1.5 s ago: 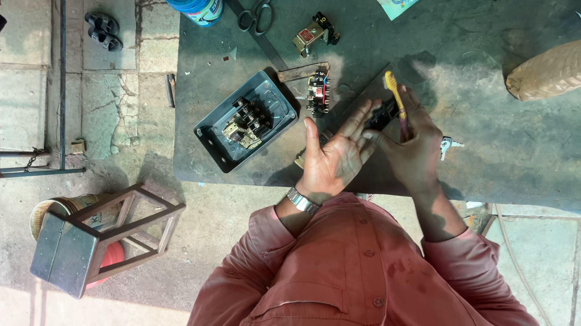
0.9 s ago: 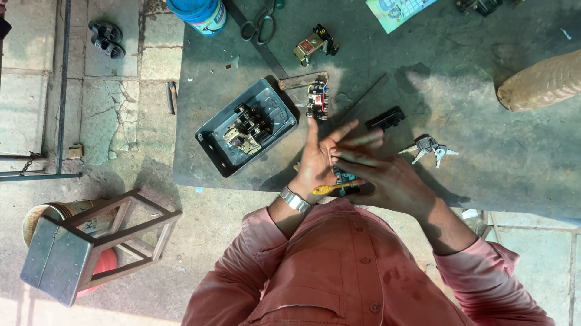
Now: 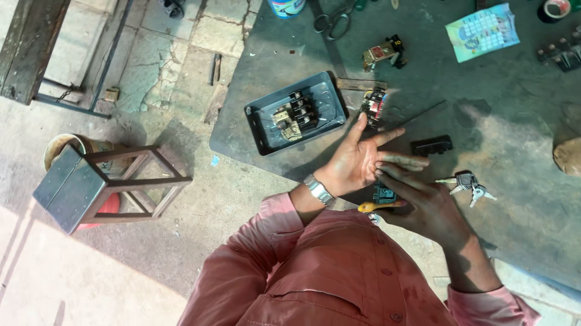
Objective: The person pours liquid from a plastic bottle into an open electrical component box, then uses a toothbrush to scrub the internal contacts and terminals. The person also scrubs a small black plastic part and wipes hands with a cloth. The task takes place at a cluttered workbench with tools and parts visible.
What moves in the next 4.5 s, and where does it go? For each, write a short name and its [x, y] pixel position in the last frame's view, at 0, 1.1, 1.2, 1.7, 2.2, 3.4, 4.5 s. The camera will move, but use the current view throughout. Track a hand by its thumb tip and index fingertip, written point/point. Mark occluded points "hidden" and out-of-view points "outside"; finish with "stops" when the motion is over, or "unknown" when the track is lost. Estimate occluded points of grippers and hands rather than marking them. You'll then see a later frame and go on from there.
yellow and pink toothbrush: [386, 206] [452, 151] [449, 153] [448, 148] [414, 173] [408, 180] [395, 171]
black rectangular plastic cover: [384, 193] [410, 167] [410, 169] [390, 163] [378, 150] [385, 152] [388, 159]
left hand: [359, 112]/[405, 128] [393, 184]/[400, 139] [396, 165]/[407, 143] [368, 129]/[414, 145] [349, 118]/[404, 129] [376, 136]/[408, 131] [350, 128]/[409, 138]
right hand: [384, 211]/[384, 171] [444, 175]/[409, 155] [445, 169]/[406, 163] [416, 154]/[403, 164] [425, 183]/[423, 168] [420, 193]/[413, 172] [401, 193]/[399, 171]

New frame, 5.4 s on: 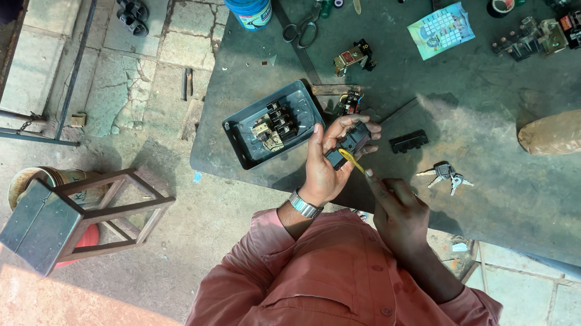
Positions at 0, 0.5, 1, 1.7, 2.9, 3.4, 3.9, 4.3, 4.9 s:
yellow and pink toothbrush: [361, 169] [353, 163] [350, 169] [376, 150] [429, 137] [397, 161] [421, 139] [430, 133] [398, 168]
black rectangular plastic cover: [348, 146] [349, 143] [350, 143] [343, 137] [354, 145] [355, 151] [364, 152] [382, 169] [365, 150]
left hand: [317, 122]/[368, 119] [305, 118]/[367, 114] [305, 113]/[375, 115] [330, 123]/[358, 110] [337, 139]/[363, 114] [346, 154]/[351, 135] [360, 160]/[371, 137] [352, 146]/[391, 128] [329, 121]/[366, 117]
right hand: [378, 186]/[366, 167] [368, 188]/[363, 163] [368, 185]/[357, 160] [378, 178]/[365, 157] [412, 163]/[414, 144] [402, 176]/[401, 153] [405, 166]/[398, 150] [397, 160]/[405, 139] [400, 190]/[394, 168]

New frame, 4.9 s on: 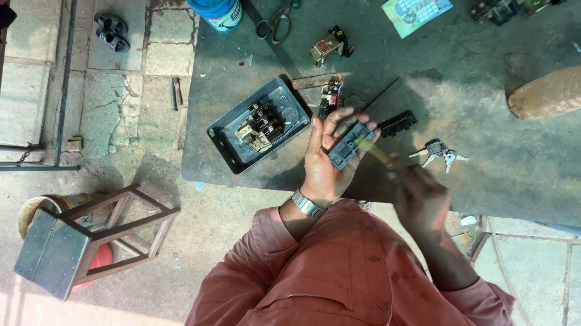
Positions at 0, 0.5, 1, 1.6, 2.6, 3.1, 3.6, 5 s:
yellow and pink toothbrush: [385, 160] [361, 175] [376, 171] [432, 115] [422, 110] stops
black rectangular plastic cover: [350, 145] [350, 147] [336, 149] [349, 151] [367, 147] [361, 153] stops
left hand: [312, 119]/[349, 111] [313, 119]/[349, 113] [301, 126]/[331, 120] [361, 157]/[362, 138] [358, 157]/[357, 126] [330, 157]/[318, 128] [325, 159]/[312, 128] [280, 162]/[260, 136]
right hand: [392, 182]/[383, 160] [375, 184]/[372, 162] [387, 188]/[386, 172] [432, 148]/[440, 119] outside [578, 25]/outside [559, 14]/outside outside

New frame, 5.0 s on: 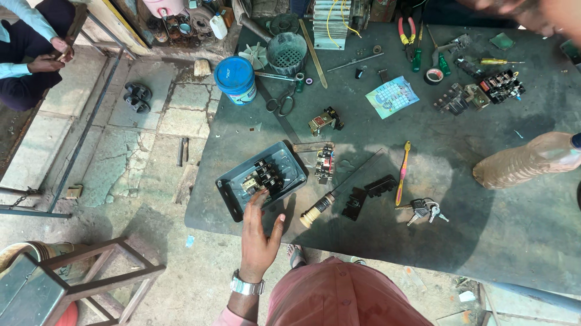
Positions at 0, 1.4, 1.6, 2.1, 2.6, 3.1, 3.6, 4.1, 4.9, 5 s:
green checked cloth: hidden hidden hidden outside [399, 24] [419, 52] [443, 84] [456, 186] outside outside
brown rag: hidden [412, 19] [442, 66] hidden hidden hidden hidden hidden hidden hidden
left hand: [282, 215]/[266, 190] [276, 222]/[260, 198] [270, 229]/[254, 205] [256, 230]/[238, 210] [259, 228]/[243, 206] [265, 225]/[250, 202] [262, 221]/[246, 199] [265, 186]/[326, 153] [405, 240]/[408, 240] [394, 247]/[401, 247]
right hand: outside/[466, 4] outside [422, 1]/outside [357, 98]/[359, 74] [405, 34]/[417, 14] [411, 31]/[420, 17] [453, 50]/[433, 34] [517, 185]/[497, 165] outside outside

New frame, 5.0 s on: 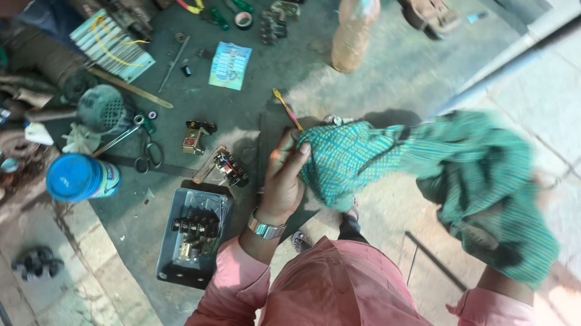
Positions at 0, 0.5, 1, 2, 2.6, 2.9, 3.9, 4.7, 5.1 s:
green checked cloth: [449, 163] [376, 241] [339, 202] [350, 223] [345, 219] [404, 190] [414, 226] [387, 237] [389, 241]
left hand: [308, 149]/[314, 144] [311, 160]/[318, 156] [259, 143]/[267, 140] [348, 209]/[340, 177] [349, 244]/[339, 201] [357, 230]/[354, 216] [244, 249]/[276, 181] [259, 236]/[306, 178] [276, 253]/[313, 181]
right hand: [521, 208]/[507, 191] [488, 308]/[472, 287] [530, 308]/[531, 301] [396, 254]/[382, 240] [384, 186]/[377, 193] [452, 180]/[444, 179] [363, 239]/[370, 207] [353, 256]/[353, 237] [352, 241]/[351, 216]

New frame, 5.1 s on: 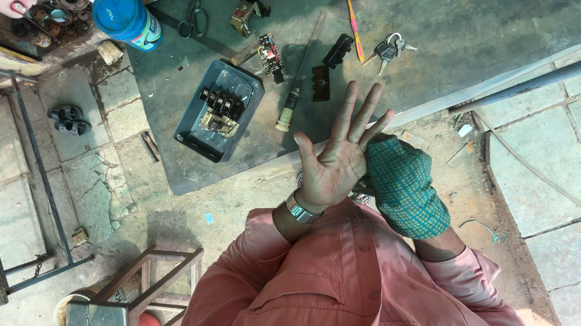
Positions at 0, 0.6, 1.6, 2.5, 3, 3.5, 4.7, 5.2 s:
green checked cloth: [404, 186] [423, 185] [441, 165] [390, 186] [424, 162] [393, 178] [393, 196] [371, 183]
left hand: [288, 137]/[353, 85] [325, 129]/[374, 99] [306, 133]/[356, 112] [322, 149]/[367, 124] [313, 140]/[378, 151] [319, 145]/[391, 191] [390, 174]/[393, 125] [323, 110]/[368, 84]
right hand: [364, 177]/[373, 150] [375, 199]/[365, 185] [389, 175]/[397, 149] [354, 182]/[356, 168] [362, 184]/[367, 144] [355, 196]/[344, 166] [359, 200]/[352, 173] [339, 176]/[348, 151]

